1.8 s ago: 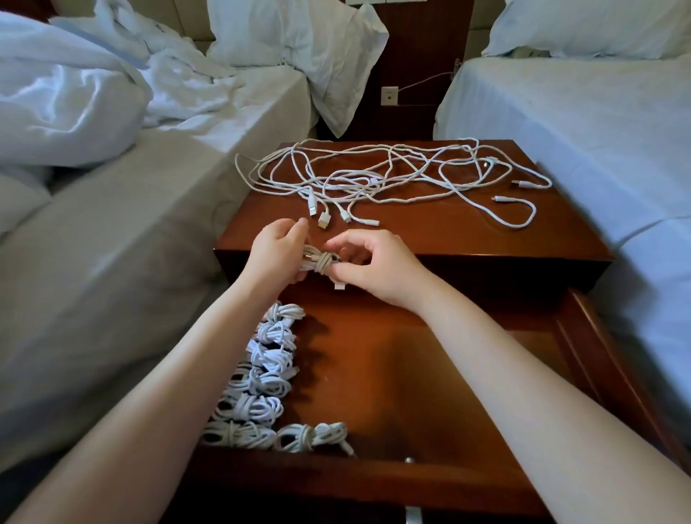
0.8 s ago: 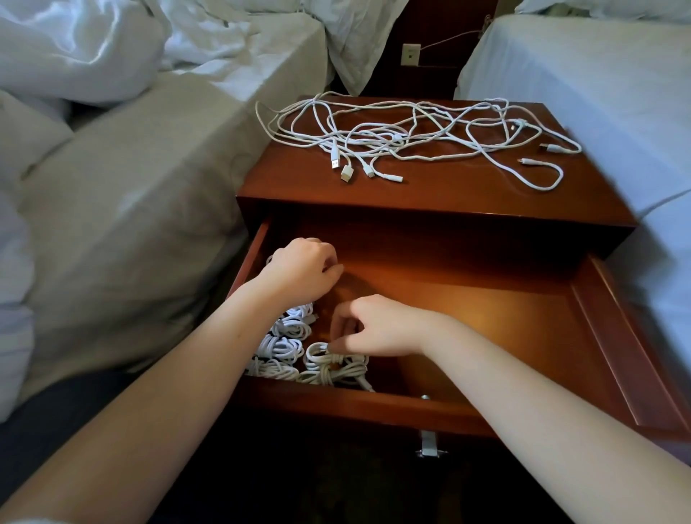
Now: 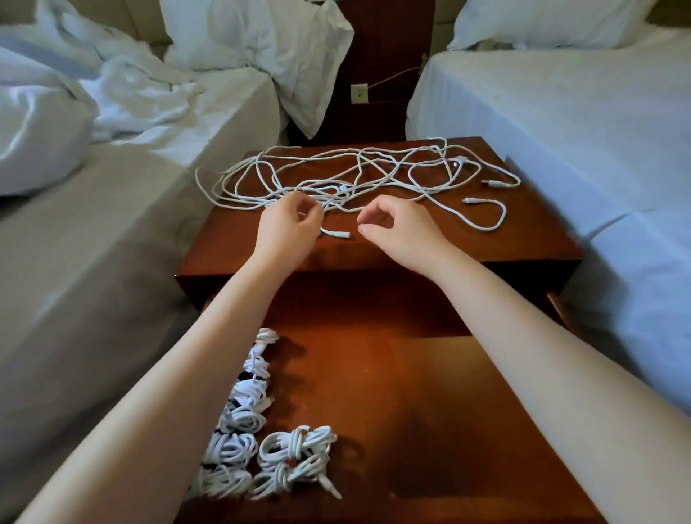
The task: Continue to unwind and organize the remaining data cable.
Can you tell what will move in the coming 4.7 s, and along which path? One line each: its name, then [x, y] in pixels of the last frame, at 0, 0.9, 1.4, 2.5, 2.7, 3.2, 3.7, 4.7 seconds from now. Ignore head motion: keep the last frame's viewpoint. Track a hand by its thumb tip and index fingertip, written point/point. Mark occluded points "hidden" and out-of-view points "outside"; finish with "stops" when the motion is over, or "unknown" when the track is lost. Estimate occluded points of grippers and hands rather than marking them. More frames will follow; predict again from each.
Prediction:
long white USB cable: [343, 176] [343, 176] [389, 193] [390, 220] [391, 202] [372, 191] [379, 184] [342, 201]
left hand: [317, 202]/[321, 207] [380, 196]/[375, 199] [375, 194]/[375, 198] [383, 216]/[390, 211] [389, 189]/[377, 194] [333, 171]/[327, 187] [369, 176]/[345, 136] [367, 223]/[359, 244]
right hand: [360, 222]/[356, 219] [406, 197]/[406, 203] [396, 189]/[398, 193] [417, 217]/[424, 226] [425, 209]/[429, 220] [426, 201]/[432, 215] [424, 174]/[411, 197] [332, 185]/[330, 191]

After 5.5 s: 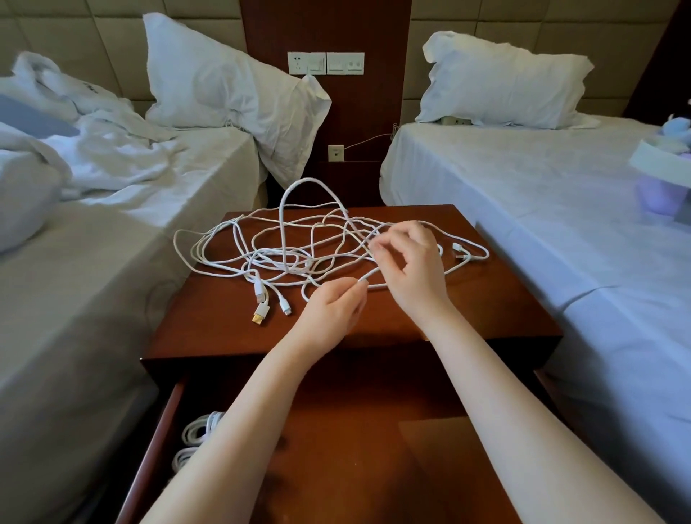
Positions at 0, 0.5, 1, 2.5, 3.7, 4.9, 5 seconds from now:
long white USB cable: [351, 248] [346, 252] [283, 264] [356, 289] [326, 273] [270, 259] [277, 265]
left hand: [365, 279]/[360, 310] [363, 273]/[343, 300] [259, 220]/[285, 227] [372, 294]/[380, 323] [312, 261]/[322, 292] [258, 240]/[285, 239] [267, 244]/[292, 250]
right hand: [372, 242]/[369, 245] [364, 247]/[364, 269] [300, 310]/[315, 320] [357, 241]/[344, 239] [395, 231]/[384, 222] [323, 298]/[327, 306] [335, 293]/[338, 297]

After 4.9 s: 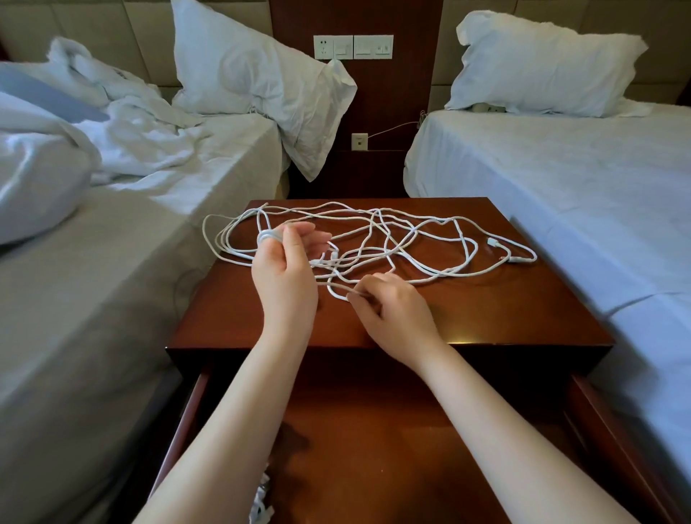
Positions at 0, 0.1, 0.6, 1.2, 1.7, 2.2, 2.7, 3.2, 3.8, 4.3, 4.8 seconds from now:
long white USB cable: [297, 251] [304, 257] [347, 273] [370, 296] [304, 242] [322, 245] [344, 275] [345, 281] [375, 276] [314, 256] [327, 261]
left hand: [286, 230]/[314, 230] [295, 235]/[321, 242] [346, 264]/[352, 295] [395, 285]/[388, 325] [302, 218]/[311, 222] [334, 234]/[360, 261] [372, 280]/[354, 305] [363, 282]/[360, 309] [388, 270]/[399, 304] [314, 231]/[336, 249] [337, 254]/[342, 281]
right hand: [351, 293]/[354, 302] [363, 288]/[366, 293] [416, 243]/[408, 239] [396, 253]/[384, 237] [325, 302]/[339, 320] [387, 256]/[385, 264] [409, 246]/[396, 247] [414, 248]/[417, 267] [383, 261]/[369, 277] [345, 293]/[354, 307] [387, 258]/[385, 259]

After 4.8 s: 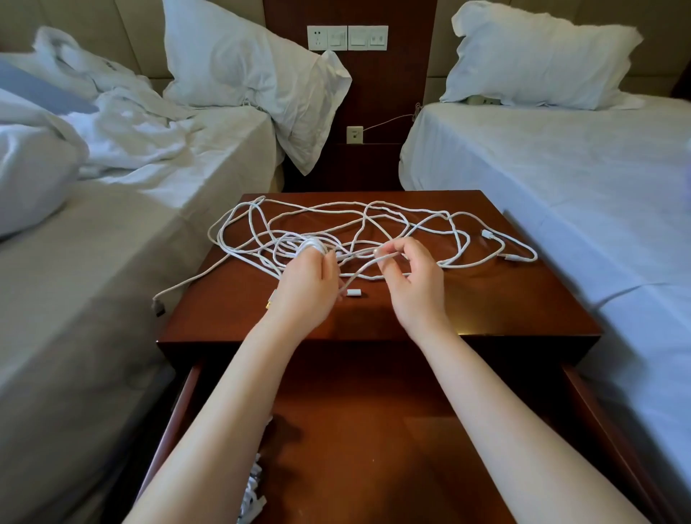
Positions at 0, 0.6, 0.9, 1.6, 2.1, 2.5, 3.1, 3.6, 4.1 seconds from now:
long white USB cable: [318, 254] [328, 270] [328, 270] [343, 268] [374, 273] [318, 236] [299, 240] [344, 271] [316, 263]
left hand: [329, 247]/[334, 274] [341, 272]/[330, 300] [350, 277]/[331, 300] [359, 281]/[347, 299] [394, 272]/[393, 303] [326, 219]/[334, 221] [311, 237]/[317, 260] [370, 294]/[359, 297] [336, 276]/[331, 281]
right hand: [378, 250]/[377, 252] [409, 258]/[409, 268] [391, 261]/[399, 272] [408, 219]/[413, 240] [393, 232]/[383, 253] [321, 290]/[328, 305] [362, 266]/[362, 270] [383, 269]/[381, 277] [400, 252]/[407, 263]

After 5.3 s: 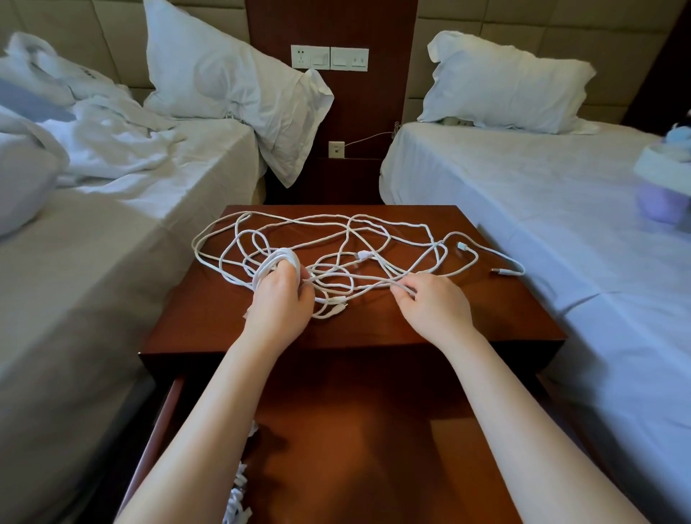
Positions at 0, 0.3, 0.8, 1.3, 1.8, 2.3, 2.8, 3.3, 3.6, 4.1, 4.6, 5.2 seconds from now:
long white USB cable: [287, 266] [290, 263] [334, 254] [358, 267] [362, 284] [345, 294] [337, 300] [356, 268] [348, 263] [298, 255] [314, 240] [396, 304]
left hand: [304, 276]/[305, 277] [307, 268]/[306, 280] [348, 256]/[343, 272] [372, 273]/[371, 290] [373, 293]/[367, 308] [350, 316]/[355, 330] [339, 271]/[339, 269] [355, 249]/[351, 270] [337, 232]/[335, 270] [269, 232]/[284, 266] [273, 214]/[305, 236] [394, 263]/[401, 297]
right hand: [393, 277]/[392, 277] [393, 278]/[394, 242] [428, 267]/[429, 271] [437, 261]/[437, 258] [400, 282]/[397, 252] [354, 278]/[335, 275] [354, 262]/[353, 283] [387, 238]/[377, 265] [377, 237]/[366, 265] [326, 271]/[328, 297] [336, 276]/[358, 307] [398, 235]/[406, 270]

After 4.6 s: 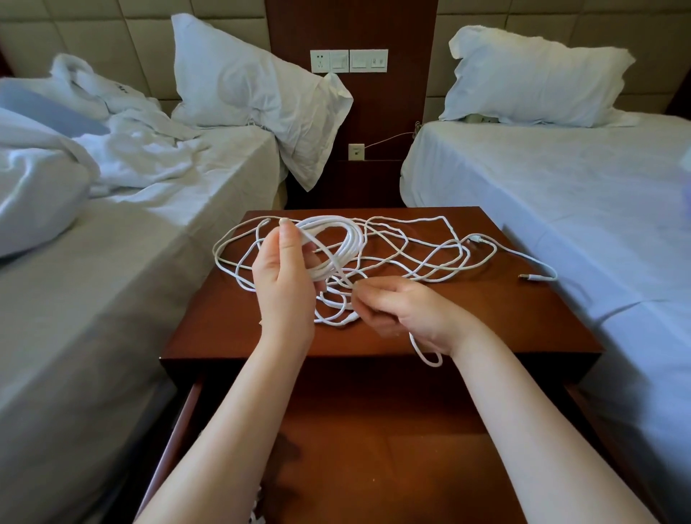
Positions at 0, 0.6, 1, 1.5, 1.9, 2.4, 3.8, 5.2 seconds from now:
long white USB cable: [326, 247] [411, 313] [402, 312] [322, 252] [319, 253] [379, 290] [337, 253] [332, 264]
left hand: [285, 222]/[317, 243] [408, 271]/[416, 306] [402, 280]/[412, 305] [292, 231]/[301, 270] [287, 227]/[293, 249] [374, 248]/[360, 270] [316, 219]/[318, 245] [314, 233]/[319, 251]
right hand: [349, 283]/[371, 316] [413, 241]/[422, 277] [421, 222]/[429, 258] [338, 298]/[339, 326] [336, 306]/[340, 331] [370, 282]/[367, 295] [335, 293]/[345, 318] [349, 269]/[350, 276]

